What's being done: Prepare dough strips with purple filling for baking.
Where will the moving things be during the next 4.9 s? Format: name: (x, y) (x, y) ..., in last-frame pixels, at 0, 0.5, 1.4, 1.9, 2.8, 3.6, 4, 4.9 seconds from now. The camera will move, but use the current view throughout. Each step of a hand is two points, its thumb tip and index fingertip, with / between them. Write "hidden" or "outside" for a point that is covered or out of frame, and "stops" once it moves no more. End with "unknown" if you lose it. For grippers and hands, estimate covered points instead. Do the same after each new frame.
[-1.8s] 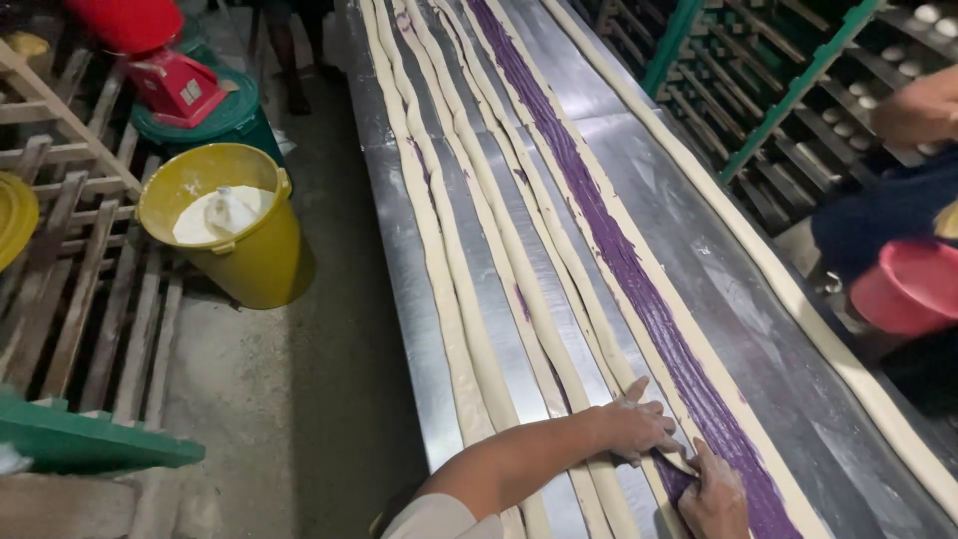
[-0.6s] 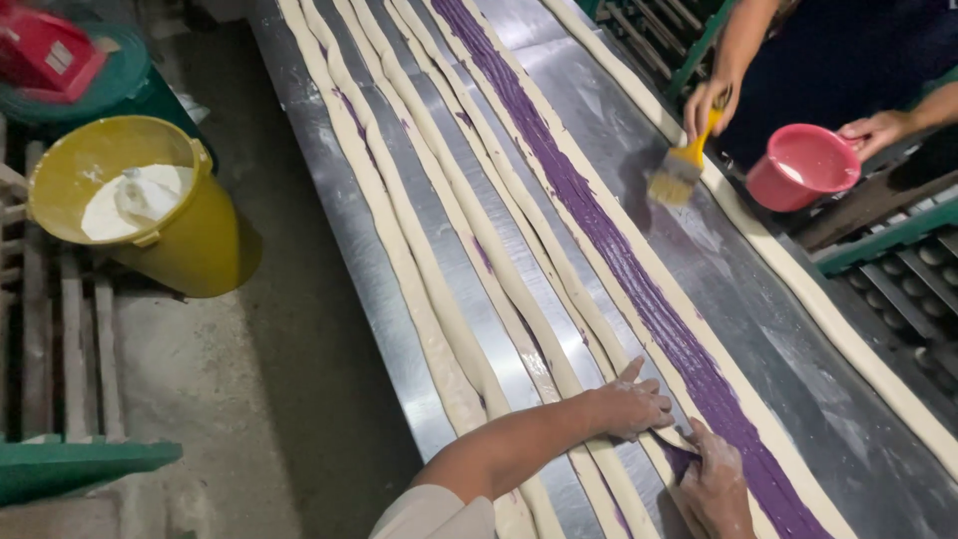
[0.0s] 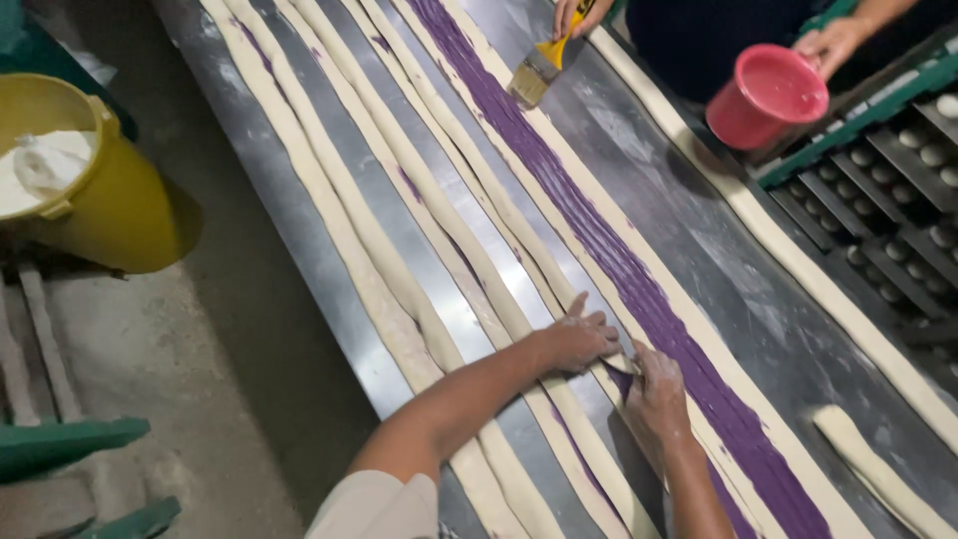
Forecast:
long folded dough strip with purple filling: (516, 229) (560, 286) (579, 318) (598, 346) (627, 392) (650, 423) (665, 446) (649, 425)
left hand: (589, 359)/(616, 353) (593, 378)/(627, 368) (627, 415)/(657, 413) (652, 444)/(677, 444) (692, 508)/(727, 508) outside outside outside
right hand: (641, 377)/(633, 341) (649, 395)/(646, 367) (692, 454)/(684, 407) (715, 487)/(715, 438) outside/(753, 494) outside outside outside

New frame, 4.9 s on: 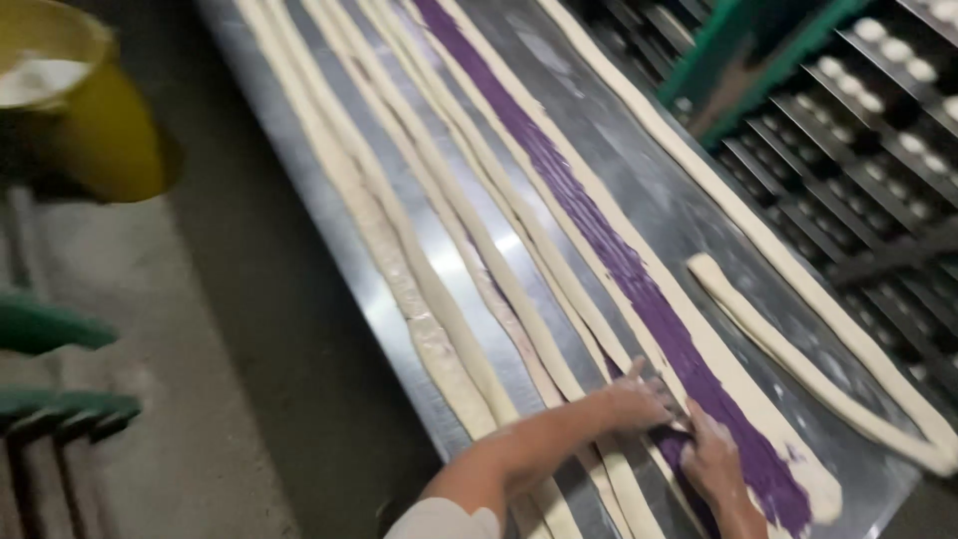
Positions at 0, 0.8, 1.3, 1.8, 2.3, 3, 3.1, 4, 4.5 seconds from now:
long folded dough strip with purple filling: (554, 269) (553, 266) (546, 252) (548, 254) (593, 327) (620, 358) stops
left hand: (659, 421)/(673, 420) (665, 431)/(685, 430) (677, 447)/(687, 446) (690, 465)/(706, 464) (688, 468)/(704, 463) (705, 506)/(726, 508) (707, 508)/(731, 511) outside outside/(735, 538)
right hand: (694, 439)/(688, 397) (700, 455)/(694, 401) (708, 468)/(705, 415) (717, 474)/(714, 424) (732, 498)/(723, 447) outside/(749, 481) outside/(751, 485) outside outside

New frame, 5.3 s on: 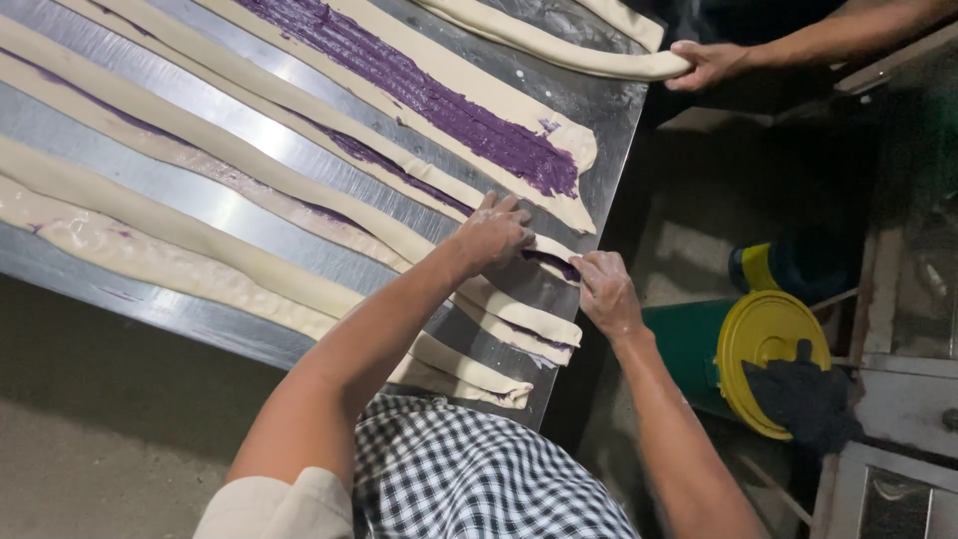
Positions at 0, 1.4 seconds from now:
left hand: (521, 247)/(525, 247) (497, 229)/(492, 219)

